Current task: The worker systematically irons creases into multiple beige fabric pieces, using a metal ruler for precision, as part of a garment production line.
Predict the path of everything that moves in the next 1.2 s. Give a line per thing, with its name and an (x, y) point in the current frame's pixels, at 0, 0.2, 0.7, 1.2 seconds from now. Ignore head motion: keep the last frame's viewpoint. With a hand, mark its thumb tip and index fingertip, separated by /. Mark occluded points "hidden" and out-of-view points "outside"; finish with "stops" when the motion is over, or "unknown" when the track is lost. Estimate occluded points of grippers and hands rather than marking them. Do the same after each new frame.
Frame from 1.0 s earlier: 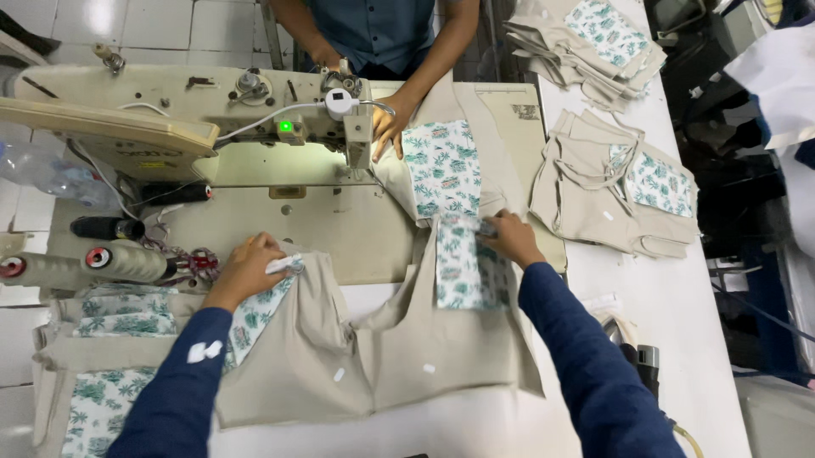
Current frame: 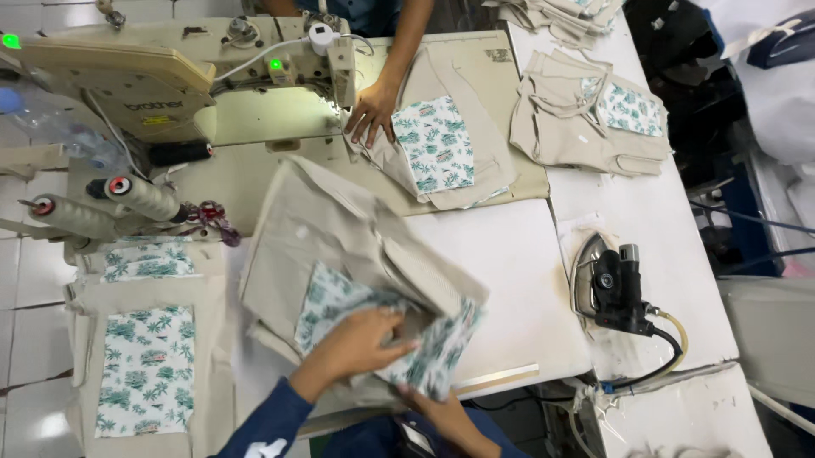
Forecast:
beige shorts with floral pockets: (357, 286) (371, 321) (409, 302) (388, 303)
black and silver steam iron: (609, 288) (609, 288) (604, 287) (568, 334)
left hand: (405, 344)/(402, 335) (390, 374)/(424, 368) (381, 326)/(385, 315) (334, 374)/(308, 378)
right hand: (406, 382)/(408, 363) (446, 400)/(459, 363) (569, 269)/(595, 258) (557, 294)/(562, 302)

